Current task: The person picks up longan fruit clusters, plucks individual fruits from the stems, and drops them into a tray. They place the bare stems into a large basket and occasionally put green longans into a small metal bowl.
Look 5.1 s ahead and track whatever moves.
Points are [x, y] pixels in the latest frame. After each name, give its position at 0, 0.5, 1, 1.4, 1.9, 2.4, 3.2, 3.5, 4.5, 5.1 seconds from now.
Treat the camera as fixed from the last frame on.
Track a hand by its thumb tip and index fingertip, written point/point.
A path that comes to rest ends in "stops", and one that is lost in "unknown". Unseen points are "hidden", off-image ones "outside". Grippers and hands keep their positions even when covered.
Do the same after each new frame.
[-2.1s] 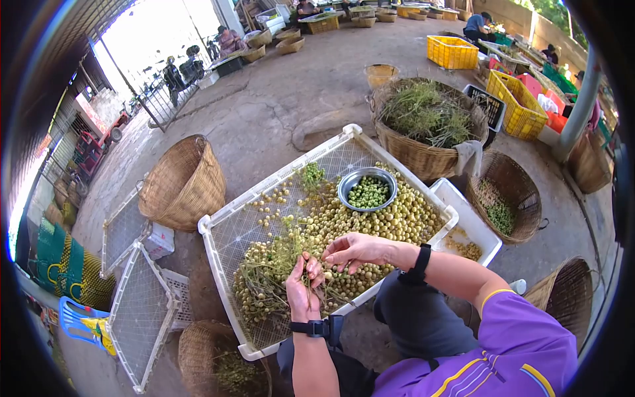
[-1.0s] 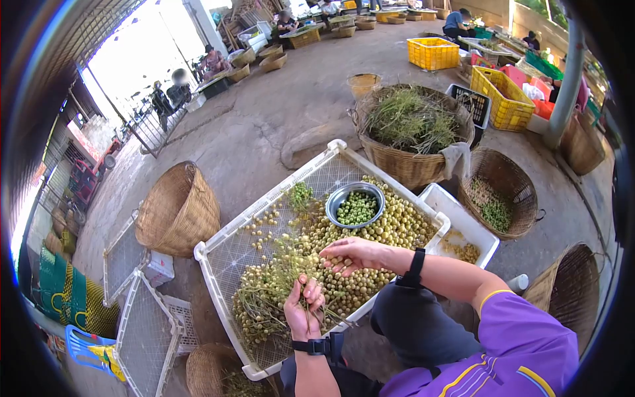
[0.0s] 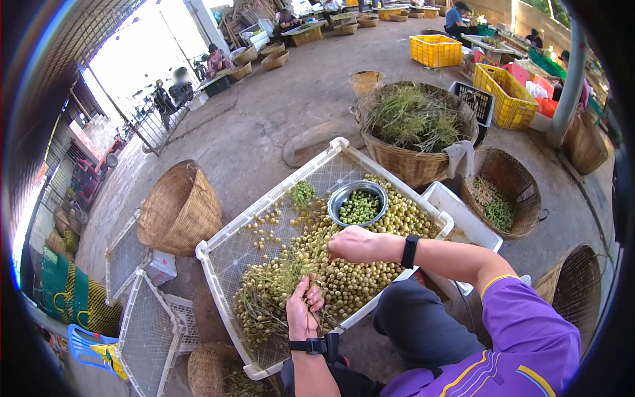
bunch of longan stems with fruit: [298, 272] [297, 272] [300, 270] [302, 268] [308, 268] [303, 270] [301, 271] [304, 270] stops
right hand: [333, 260]/[340, 254] [333, 246]/[327, 249] [336, 235]/[329, 240] [327, 244]/[324, 250] [328, 234]/[329, 242] [339, 240]/[332, 244] [327, 261]/[323, 265] [330, 253]/[322, 257] [323, 259]/[325, 265] [334, 246]/[333, 256]

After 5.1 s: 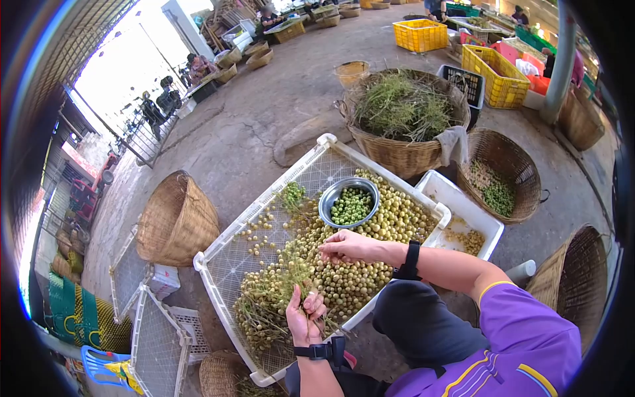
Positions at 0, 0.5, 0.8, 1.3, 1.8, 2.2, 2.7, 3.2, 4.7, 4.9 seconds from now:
left hand: [294, 286]/[308, 286] [303, 286]/[319, 285] [299, 287]/[315, 288] [295, 289]/[310, 287] [291, 288]/[305, 282] [292, 288]/[305, 282] [297, 284]/[310, 280] [314, 281]/[317, 282] [304, 285]/[308, 288] [304, 285]/[308, 286]
right hand: [323, 252]/[324, 262] [312, 262]/[310, 263] [318, 257]/[313, 256] [315, 272]/[317, 281] [324, 256]/[321, 263] [316, 282]/[320, 286] [322, 254]/[320, 261] [306, 263]/[306, 259] [325, 248]/[319, 251] [330, 250]/[325, 249]

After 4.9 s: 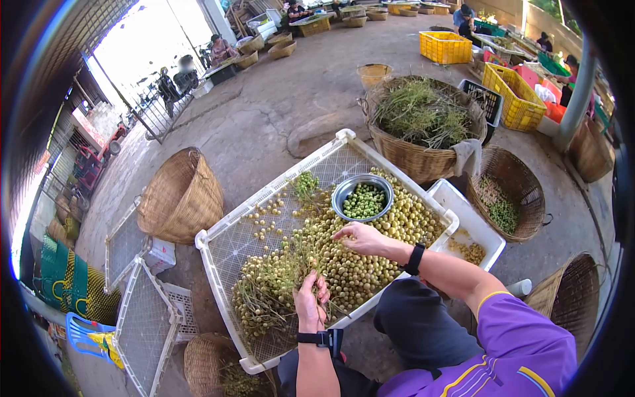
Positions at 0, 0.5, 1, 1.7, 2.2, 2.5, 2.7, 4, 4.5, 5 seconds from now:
bunch of longan stems with fruit: [303, 262] [309, 263] [312, 259] [314, 267] [325, 264] [329, 256] [330, 258] [330, 258] [335, 264] [333, 264]
left hand: [313, 272]/[317, 273] [316, 271]/[304, 274] [320, 273]/[320, 270] [320, 271]/[326, 274] [333, 272]/[337, 278] [326, 276]/[332, 276] [330, 279]/[332, 282] [327, 274]/[338, 270] [335, 276]/[347, 273] [326, 276]/[343, 277]
right hand: [342, 240]/[337, 239] [323, 268]/[324, 254] [332, 265]/[325, 260] [337, 269]/[343, 270] [350, 268]/[355, 271] [365, 232]/[357, 234] [358, 228]/[354, 237] [363, 222]/[347, 224] [357, 236]/[348, 242] [356, 220]/[351, 229]

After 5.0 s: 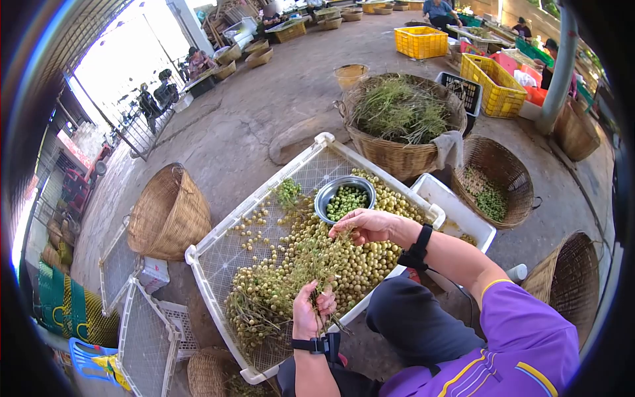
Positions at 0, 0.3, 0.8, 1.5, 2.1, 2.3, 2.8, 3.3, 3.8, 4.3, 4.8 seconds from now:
bunch of longan stems with fruit: [319, 269] [314, 267] [303, 269] [296, 275] [293, 272] [292, 269] [286, 274] [274, 278] [269, 280] [282, 271] [286, 273]
left hand: [313, 281]/[330, 282] [308, 281]/[326, 282] [299, 282]/[314, 282] [294, 277]/[311, 277] [304, 279]/[315, 278] [308, 280]/[313, 275] [300, 281]/[302, 270] [285, 284]/[288, 270] [286, 283]/[288, 269] [303, 277]/[303, 274] [303, 277]/[306, 274]
right hand: [338, 224]/[333, 234] [340, 219]/[332, 227] [354, 199]/[338, 199] [319, 281]/[315, 280] [323, 265]/[322, 273] [326, 258]/[322, 267] [334, 247]/[326, 247] [336, 255]/[325, 253] [322, 284]/[317, 289] [305, 274]/[306, 267] [306, 274]/[310, 269]

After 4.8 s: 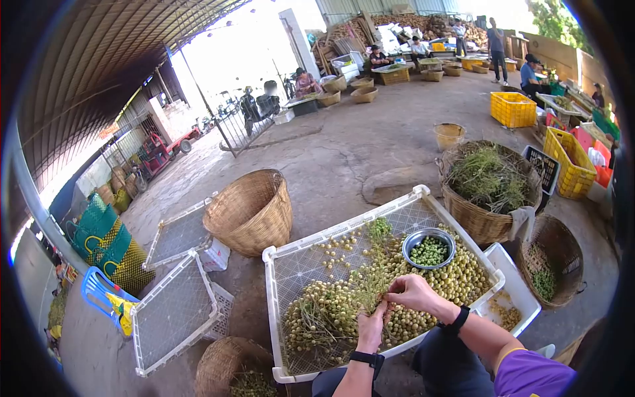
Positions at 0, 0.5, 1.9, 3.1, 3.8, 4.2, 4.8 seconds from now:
bunch of longan stems with fruit: [371, 292] [363, 295] [377, 296] [390, 294] [399, 301] [402, 303] [397, 295]
left hand: [384, 300]/[386, 298] [375, 300]/[378, 301] [380, 301]/[387, 312] [398, 304]/[394, 311] [402, 311]/[400, 314] [403, 312]/[402, 316] [394, 306]/[399, 309]
right hand: [389, 297]/[392, 294] [401, 276]/[397, 279] [391, 298]/[391, 292] [405, 285]/[407, 291] [417, 274]/[409, 280] [420, 283]/[416, 289] [420, 288]/[416, 290]

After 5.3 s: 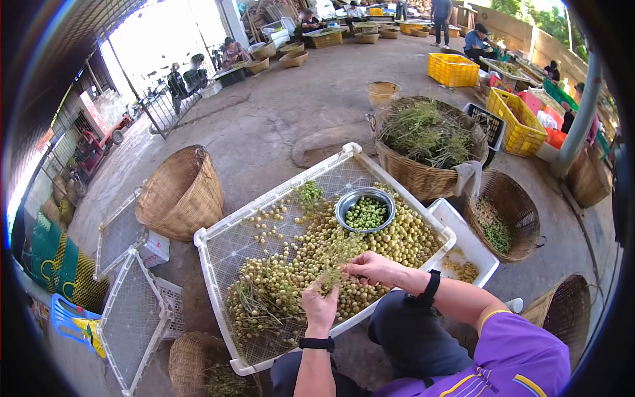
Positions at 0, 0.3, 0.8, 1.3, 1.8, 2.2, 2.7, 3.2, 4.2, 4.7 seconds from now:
bunch of longan stems with fruit: [334, 268] [338, 264] [328, 266] [333, 266] [333, 268] [332, 266] [318, 273] [303, 271] [287, 286] [273, 300]
left hand: [336, 280]/[334, 278] [342, 281]/[339, 277] [334, 278]/[335, 280] [341, 281]/[338, 279] [340, 281]/[336, 279] [338, 281]/[336, 279] [316, 280]/[326, 277] [303, 279]/[310, 273] [281, 290]/[301, 285] [293, 296]/[302, 295]
right hand: [341, 268]/[349, 281] [343, 276]/[350, 283] [355, 260]/[354, 263] [354, 248]/[356, 254] [359, 248]/[354, 251] [360, 252]/[353, 251] [369, 227]/[359, 228] [373, 205]/[368, 203] [320, 310]/[322, 313] [317, 320]/[319, 309]

